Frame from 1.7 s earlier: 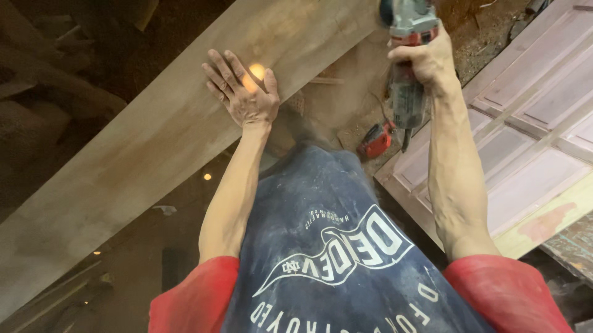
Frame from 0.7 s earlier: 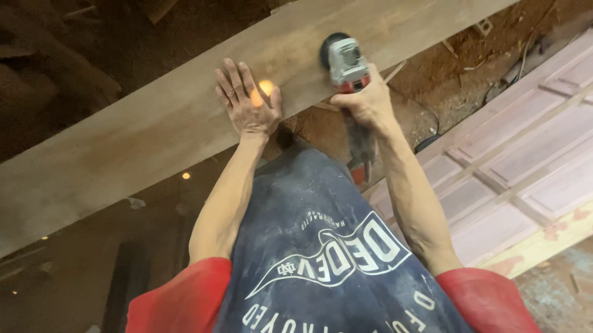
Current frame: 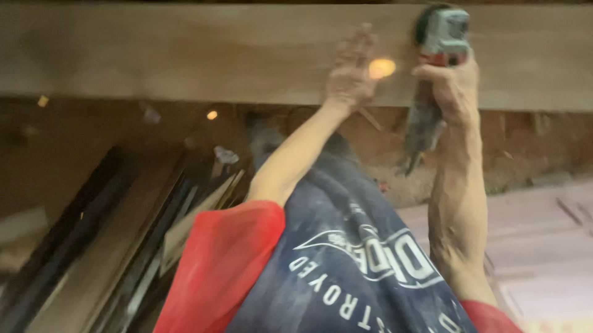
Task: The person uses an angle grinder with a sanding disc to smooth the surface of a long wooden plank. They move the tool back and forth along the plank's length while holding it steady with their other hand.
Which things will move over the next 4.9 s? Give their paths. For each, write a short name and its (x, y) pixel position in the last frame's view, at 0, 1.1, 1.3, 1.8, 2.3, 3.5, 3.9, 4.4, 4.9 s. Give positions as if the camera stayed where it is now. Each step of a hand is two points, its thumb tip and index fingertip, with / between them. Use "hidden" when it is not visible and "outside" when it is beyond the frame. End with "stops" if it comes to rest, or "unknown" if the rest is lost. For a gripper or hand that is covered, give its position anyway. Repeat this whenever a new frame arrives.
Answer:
grey and red angle grinder: (438, 67) (436, 124) (400, 109) (455, 119) (372, 123) (416, 119) (399, 116) (367, 94) (332, 74)
left hand: (376, 70)/(372, 33) (320, 70)/(299, 33) (324, 70)/(306, 31) (326, 80)/(298, 39) (327, 61)/(301, 27) (307, 64)/(294, 24) (315, 72)/(309, 34) (306, 78)/(290, 41) (282, 69)/(259, 39)
right hand: (418, 69)/(436, 46) (414, 121)/(440, 104) (379, 111)/(415, 85) (435, 119)/(460, 107) (360, 135)/(390, 110) (394, 117)/(418, 102) (379, 113)/(423, 93) (349, 93)/(377, 75) (316, 84)/(353, 54)

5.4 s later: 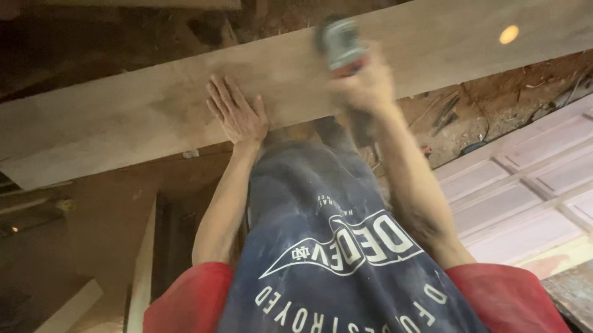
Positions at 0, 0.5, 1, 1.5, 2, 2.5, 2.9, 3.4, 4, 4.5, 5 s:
grey and red angle grinder: (350, 72) (418, 79) (442, 121) (390, 99) (332, 94) (299, 93) (209, 105) (315, 84) (320, 105) (298, 124) (348, 129)
left hand: (259, 97)/(225, 77) (244, 62)/(220, 47) (281, 54)/(254, 67) (295, 26)/(280, 10) (217, 94)/(185, 78) (212, 95)/(182, 79) (177, 116)/(146, 102) (174, 113)/(141, 103) (236, 94)/(206, 69) (240, 91)/(212, 65) (251, 83)/(220, 57)
right hand: (334, 82)/(356, 51) (401, 87)/(414, 63) (429, 124)/(443, 104) (373, 107)/(396, 78) (313, 102)/(335, 74) (280, 100)/(301, 71) (198, 122)/(222, 74) (295, 89)/(314, 61) (304, 114)/(327, 82) (289, 137)/(308, 103) (331, 134)/(357, 110)

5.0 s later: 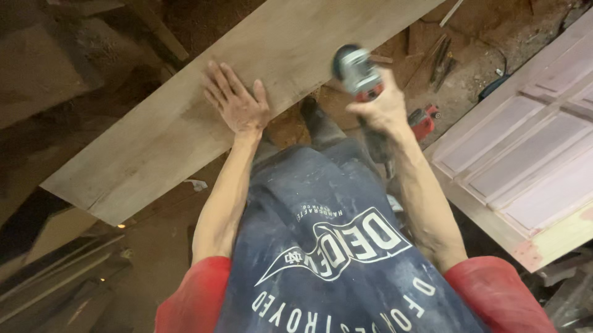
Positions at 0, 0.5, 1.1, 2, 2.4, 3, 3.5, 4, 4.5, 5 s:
grey and red angle grinder: (368, 95) (430, 47) (338, 59) outside (349, 29) (269, 119) (226, 147) (285, 124) (328, 111) (326, 91)
left hand: (258, 80)/(222, 63) (276, 68)/(240, 42) (266, 70)/(239, 44) (271, 73)/(233, 50) (276, 54)/(239, 39) (189, 144)/(158, 159) (179, 165)/(194, 136) (178, 165)/(192, 135) (210, 131)/(190, 134) (212, 131)/(206, 123)
right hand: (350, 106)/(372, 73) (411, 55)/(433, 30) (326, 70)/(340, 31) outside (332, 45)/(338, 14) (266, 139)/(266, 94) (228, 164)/(222, 124) (275, 144)/(281, 102) (317, 125)/(325, 91) (314, 106)/(321, 69)

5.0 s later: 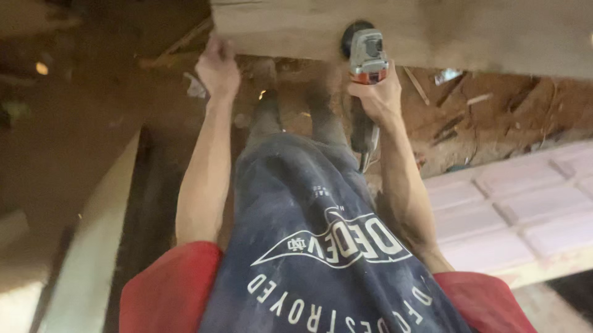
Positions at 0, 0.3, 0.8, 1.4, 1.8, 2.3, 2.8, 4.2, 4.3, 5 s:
grey and red angle grinder: (368, 80) (311, 69) (319, 45) outside (314, 6) (344, 86) (404, 95) (320, 61) (322, 58) (389, 73)
left hand: (230, 49)/(224, 39) (231, 47)/(226, 35) (266, 7)/outside outside/(284, 2) (267, 2)/outside (281, 15)/outside (269, 11)/outside (271, 17)/outside (266, 14)/outside (276, 4)/outside
right hand: (351, 86)/(375, 60) (291, 82)/(310, 48) (304, 54)/(319, 21) outside (291, 15)/outside (327, 89)/(356, 66) (386, 93)/(409, 83) (303, 66)/(334, 45) (306, 61)/(336, 41) (373, 72)/(396, 58)

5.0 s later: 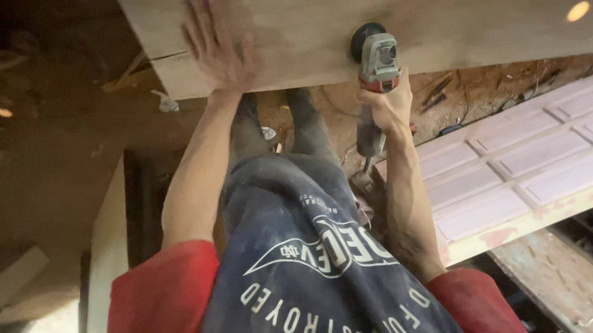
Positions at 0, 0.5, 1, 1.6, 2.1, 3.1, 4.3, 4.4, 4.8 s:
grey and red angle grinder: (378, 89) (399, 72) (397, 54) (372, 47) (390, 18) (261, 23) (402, 91) (409, 100) (446, 105)
left hand: (249, 29)/outside (245, 27)/outside (244, 29)/outside (252, 35)/(205, 3) (266, 36)/(223, 3) (221, 40)/(218, 35) (317, 47)/(294, 5) (328, 48)/(313, 5) (332, 49)/(320, 5)
right hand: (361, 90)/(384, 71) (383, 76)/(409, 54) (383, 64)/(408, 39) (357, 55)/(381, 29) (370, 22)/(393, 0) (245, 43)/outside (395, 100)/(421, 71) (396, 108)/(420, 80) (430, 107)/(454, 88)

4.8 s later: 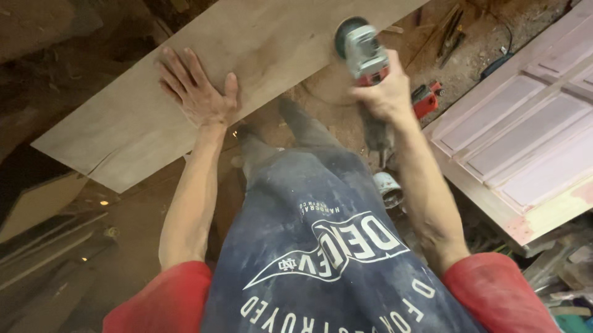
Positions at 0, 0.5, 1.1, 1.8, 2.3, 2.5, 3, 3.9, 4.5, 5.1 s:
grey and red angle grinder: (372, 80) (337, 94) (363, 59) (310, 72) (341, 55) (352, 33) (267, 57) (172, 92) (302, 34) (271, 86)
left hand: (231, 75)/(186, 51) (230, 79)/(183, 57) (229, 82)/(184, 56) (215, 76)/(189, 55) (210, 80)/(179, 60) (212, 81)/(180, 61) (177, 103)/(144, 95) (184, 110)/(144, 100) (209, 108)/(167, 88) (195, 127)/(156, 118)
right hand: (351, 90)/(376, 55) (316, 105)/(340, 70) (336, 67)/(358, 34) (284, 84)/(295, 52) (323, 66)/(341, 28) (330, 46)/(355, 8) (254, 74)/(264, 38) (169, 115)/(177, 67) (283, 60)/(303, 20) (256, 101)/(265, 60)

